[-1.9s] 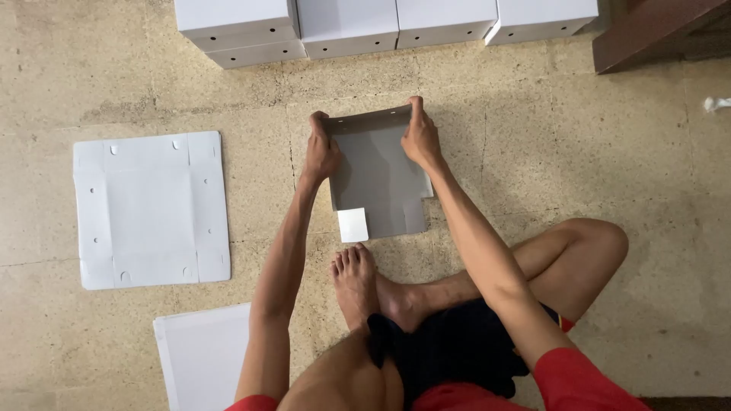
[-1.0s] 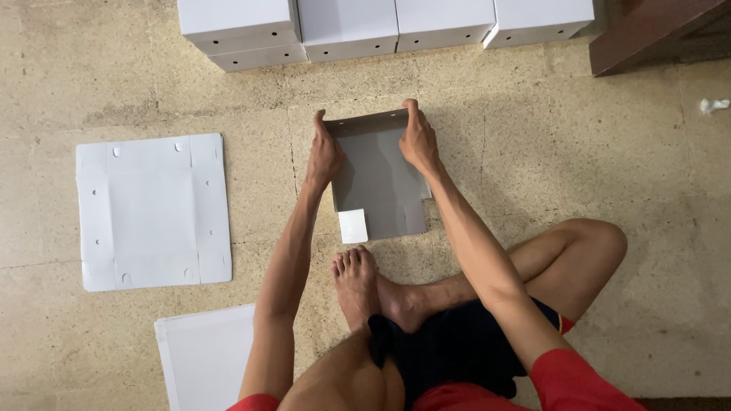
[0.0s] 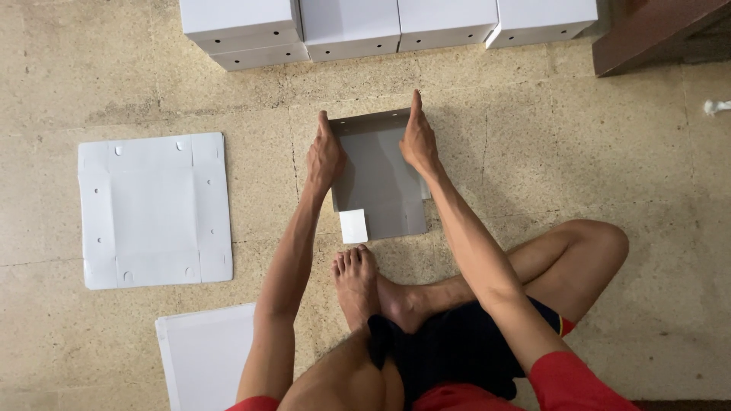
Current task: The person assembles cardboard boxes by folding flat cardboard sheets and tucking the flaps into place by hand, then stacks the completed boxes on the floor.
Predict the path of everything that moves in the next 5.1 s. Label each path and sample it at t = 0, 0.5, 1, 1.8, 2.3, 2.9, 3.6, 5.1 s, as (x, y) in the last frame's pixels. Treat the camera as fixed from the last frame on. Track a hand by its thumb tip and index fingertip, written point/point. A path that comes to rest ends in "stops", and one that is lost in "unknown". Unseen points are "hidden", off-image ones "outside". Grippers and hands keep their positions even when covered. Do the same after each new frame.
left hand: (331, 144)/(322, 112) (330, 144)/(322, 110) (329, 146)/(323, 110) (348, 144)/(357, 112) (411, 110)/(411, 130) (419, 115)/(412, 118) (413, 122)/(413, 113) (412, 127)/(410, 114)
right hand: (409, 136)/(415, 90) (411, 135)/(416, 91) (411, 135)/(416, 92) (412, 133)/(415, 96) (412, 128)/(412, 106) (406, 148)/(413, 122) (424, 111)/(419, 120) (417, 112)/(415, 125)

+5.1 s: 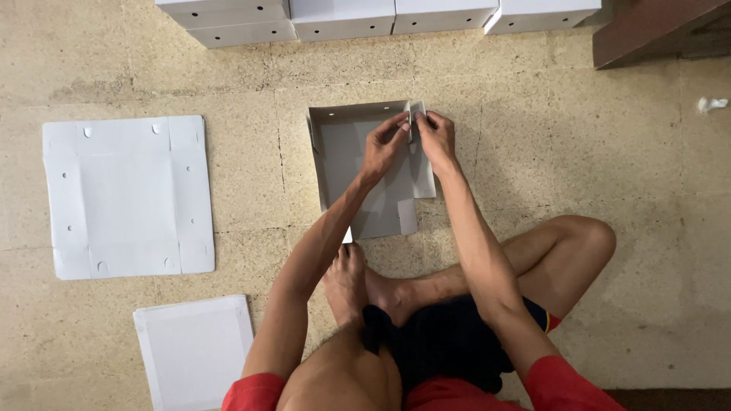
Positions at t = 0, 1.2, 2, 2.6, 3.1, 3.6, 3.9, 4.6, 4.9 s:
gray and white cardboard box: (367, 168) (368, 172) (374, 171) (382, 148) (386, 150) (379, 153) (384, 154) (381, 173) (381, 172)
left hand: (412, 128)/(409, 113) (406, 118)/(408, 124) (404, 149)/(405, 145) (415, 164)/(412, 151) (409, 203)/(406, 199) (376, 213)/(350, 189) (355, 207)/(343, 183) (336, 233)/(330, 239) (337, 232)/(329, 239)
right hand: (417, 111)/(414, 126) (413, 117)/(406, 130) (416, 117)/(419, 131) (449, 128)/(447, 125) (410, 228)/(412, 230) (446, 158)/(455, 140) (445, 192)/(443, 190) (432, 206)/(432, 222) (432, 207)/(433, 219)

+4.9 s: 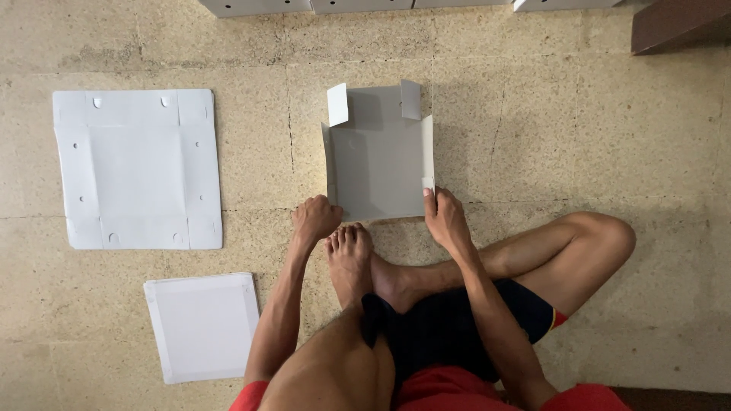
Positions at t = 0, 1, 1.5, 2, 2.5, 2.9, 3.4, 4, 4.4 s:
left hand: (333, 213)/(326, 220) (333, 211)/(329, 221) (333, 202)/(331, 217) (429, 220)/(425, 209) (428, 210)/(425, 200) (426, 210)/(425, 199) (427, 211)/(428, 199) (424, 213)/(429, 199) (366, 188)/(352, 160)
right hand: (430, 190)/(431, 203) (433, 191)/(429, 186) (433, 189)/(429, 186) (431, 184)/(431, 179) (442, 193)/(433, 198) (437, 197)/(439, 210) (439, 195)/(439, 209) (435, 201)/(428, 209) (422, 199)/(430, 211)

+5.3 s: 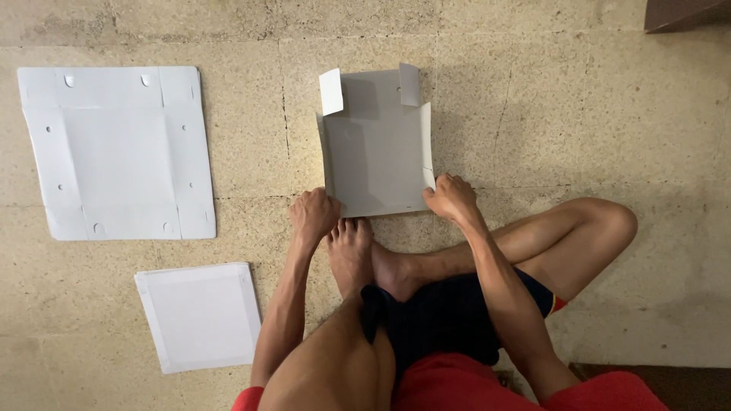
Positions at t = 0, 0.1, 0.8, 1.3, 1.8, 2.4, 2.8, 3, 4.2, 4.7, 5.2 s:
gray and white cardboard box: (376, 144) (374, 143) (378, 149) (377, 147) (377, 139) (368, 136) (369, 135) (366, 134) (369, 128) (372, 134) (378, 138)
left hand: (327, 204)/(325, 214) (326, 202)/(325, 212) (332, 209)/(327, 217) (330, 203)/(326, 215) (357, 124)/(324, 96) (370, 104)/(344, 71) (372, 103)/(341, 64) (370, 101)/(341, 66) (357, 96)/(352, 69) (333, 54)/(317, 59) (333, 75)/(324, 66)
right hand: (429, 188)/(441, 196) (428, 187)/(442, 193) (428, 199)/(442, 204) (427, 190)/(440, 201) (415, 144)/(434, 106) (370, 102)/(397, 77) (382, 96)/(399, 70) (386, 94)/(396, 71) (387, 87)/(387, 58) (366, 66)/(389, 42) (392, 76)/(398, 61)

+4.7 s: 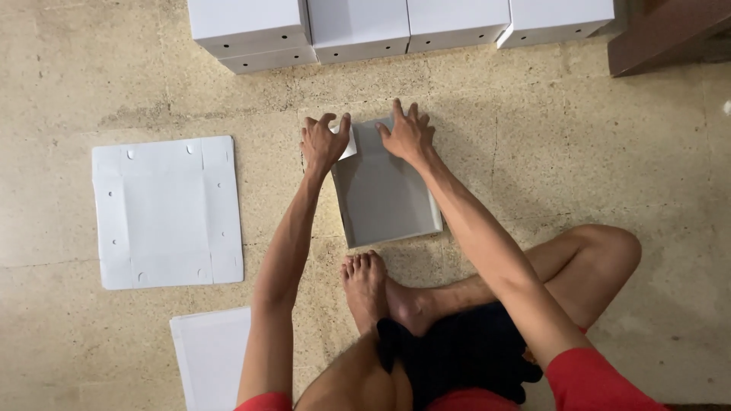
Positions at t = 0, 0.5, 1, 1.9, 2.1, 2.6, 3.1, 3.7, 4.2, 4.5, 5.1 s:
gray and white cardboard box: (385, 182) (390, 186) (379, 200) (385, 196) stops
left hand: (348, 115)/(335, 119) (347, 134)/(340, 126) (335, 177)/(325, 158) (339, 176)/(337, 146) (341, 174)/(343, 152) (341, 176)/(339, 147) (340, 176)/(332, 142) (339, 178)/(332, 144) (338, 176)/(332, 141) stops
right hand: (378, 123)/(398, 101) (402, 131)/(406, 118) (412, 148)/(407, 132) (421, 162)/(415, 143) (420, 161)/(415, 144) (424, 161)/(423, 133) (424, 168)/(419, 135) (427, 165)/(422, 129) (425, 167)/(425, 133) (427, 166)/(426, 128) (427, 167)/(426, 124)

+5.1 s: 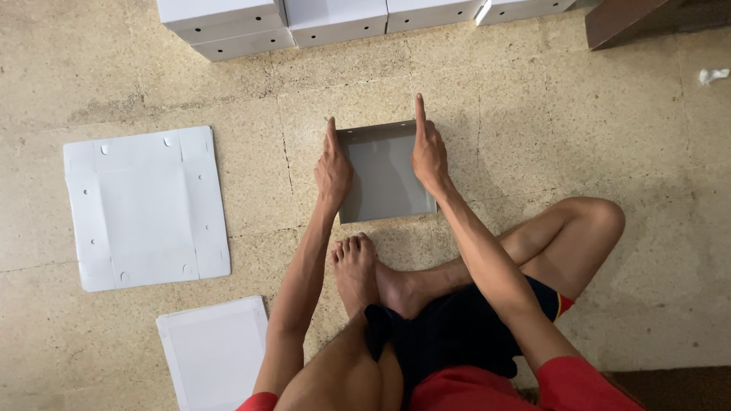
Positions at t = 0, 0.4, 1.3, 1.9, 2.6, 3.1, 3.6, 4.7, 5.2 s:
left hand: (334, 156)/(329, 118) (334, 154)/(329, 117) (331, 154)/(318, 116) (330, 152)/(322, 113) (332, 158)/(310, 131) (328, 156)/(331, 155) stops
right hand: (421, 144)/(418, 100) (419, 143)/(416, 101) (416, 140)/(416, 101) (415, 142)/(413, 103) (417, 135)/(418, 129) stops

